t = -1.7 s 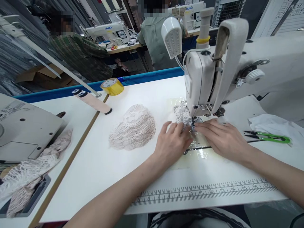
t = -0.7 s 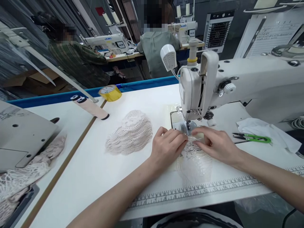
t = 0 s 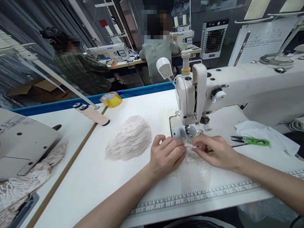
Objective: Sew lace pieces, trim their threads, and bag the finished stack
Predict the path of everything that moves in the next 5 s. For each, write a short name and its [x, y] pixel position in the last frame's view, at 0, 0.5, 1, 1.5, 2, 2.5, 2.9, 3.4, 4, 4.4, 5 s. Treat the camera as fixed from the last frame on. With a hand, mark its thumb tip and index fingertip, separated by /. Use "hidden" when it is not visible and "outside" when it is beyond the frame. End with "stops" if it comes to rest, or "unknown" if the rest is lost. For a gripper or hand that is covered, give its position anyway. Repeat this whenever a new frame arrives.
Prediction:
single pale lace piece: [195, 167] [195, 168] [199, 168] [209, 170] [208, 167] [201, 154] [200, 151] [199, 146] [196, 139] [194, 138] [194, 131]
left hand: [183, 146]/[184, 150] [185, 149]/[187, 153] [186, 147]/[188, 151] [188, 150]/[189, 152] [192, 154]/[194, 147] [191, 153]/[191, 141] [192, 152]/[191, 140] [193, 151]/[191, 140] [192, 148]/[189, 139] [190, 140]/[190, 137] [187, 142]/[190, 140]
right hand: [196, 149]/[193, 146] [195, 148]/[191, 146] [202, 154]/[197, 162] [196, 141]/[201, 148] [200, 138]/[197, 141] [195, 137]/[192, 129] [194, 136]/[192, 128] [195, 135]/[193, 128] [196, 139]/[192, 134] [197, 136]/[194, 136] [196, 139]/[193, 142]

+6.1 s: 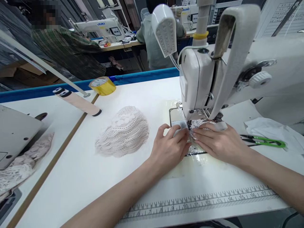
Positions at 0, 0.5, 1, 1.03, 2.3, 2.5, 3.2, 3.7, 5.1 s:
single pale lace piece: [195, 127] [193, 127] [191, 127] [191, 126] [187, 135] [183, 124] [183, 125] [182, 127] [186, 134]
left hand: [190, 141]/[189, 137] [189, 136]/[188, 131] [188, 135]/[188, 127] [188, 135]/[188, 127] [186, 137]/[180, 122] [188, 140]/[192, 133] [191, 147]/[195, 135] [190, 147]/[193, 139] [189, 132]/[192, 133]
right hand: [197, 137]/[195, 135] [198, 134]/[194, 130] [196, 136]/[193, 129] [196, 136]/[193, 128] [209, 141]/[194, 143] [204, 146]/[190, 148] [211, 138]/[198, 142] [209, 139]/[198, 140] [198, 128]/[196, 129]

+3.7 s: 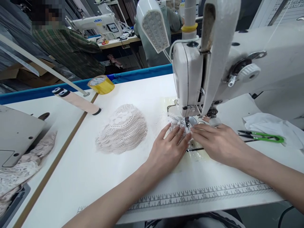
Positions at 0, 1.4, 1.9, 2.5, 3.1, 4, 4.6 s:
single pale lace piece: [180, 124] [183, 131] [186, 130] [185, 128] [185, 128] [183, 129] [182, 124]
left hand: [187, 143]/[190, 135] [186, 128]/[189, 130] [193, 131]/[189, 125] [189, 128]/[189, 126] [189, 129]/[189, 127] [187, 127]/[188, 130] [186, 125]/[190, 126]
right hand: [206, 136]/[195, 137] [194, 125]/[193, 126] [194, 123]/[192, 122] [194, 123]/[194, 122] stops

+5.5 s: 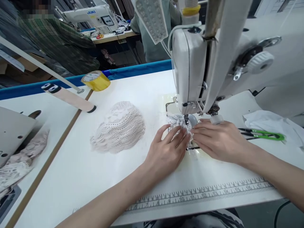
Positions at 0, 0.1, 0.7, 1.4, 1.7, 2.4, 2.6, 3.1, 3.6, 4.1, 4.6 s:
single pale lace piece: [179, 125] [178, 125] [178, 123] [177, 122] [176, 122] [175, 118] [174, 115] [170, 113] [183, 162] [170, 212] outside
left hand: [185, 145]/[191, 136] [184, 144]/[190, 135] [185, 143]/[190, 134] [186, 144]/[191, 135] [186, 146]/[190, 137] [187, 142]/[188, 131] [187, 141]/[187, 131] [184, 135]/[184, 122] [176, 150]/[175, 158] [170, 204]/[170, 193] [154, 207]/[161, 208]
right hand: [199, 134]/[197, 139] [199, 134]/[197, 140] [199, 134]/[197, 140] [202, 129]/[195, 134] [202, 130]/[195, 136] [201, 127]/[191, 129] [201, 127]/[191, 127] [202, 124]/[194, 123] [191, 163]/[176, 133] [182, 211]/[179, 194] outside/[183, 212]

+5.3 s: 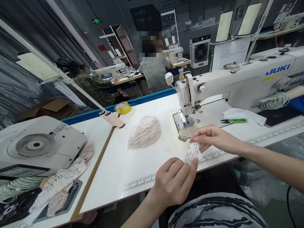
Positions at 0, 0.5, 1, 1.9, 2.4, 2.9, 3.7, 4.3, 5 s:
single pale lace piece: [192, 154] [191, 154] [190, 153] [183, 150] [179, 153] [139, 133] [140, 130] hidden hidden
stack of pale lace pieces: [145, 133] [145, 133] [145, 133] [145, 133] [145, 133] [145, 133] [145, 133] [145, 133] [140, 179]
left hand: [191, 170]/[198, 161] [192, 170]/[198, 162] [195, 172]/[201, 165] [193, 171]/[192, 157] [171, 140]/[169, 151] [129, 122]/[132, 125] [131, 130]/[134, 130] [127, 147]/[135, 142] [144, 198]/[124, 211]
right hand: [191, 140]/[190, 144] [192, 139]/[189, 142] [191, 142]/[184, 141] [186, 143]/[178, 141] [181, 144]/[173, 142] [154, 128]/[148, 122] [149, 121]/[146, 121] [141, 114]/[139, 116] [122, 163]/[120, 165]

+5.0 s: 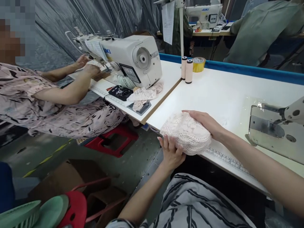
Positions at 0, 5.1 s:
right hand: [188, 112]/[182, 111] outside

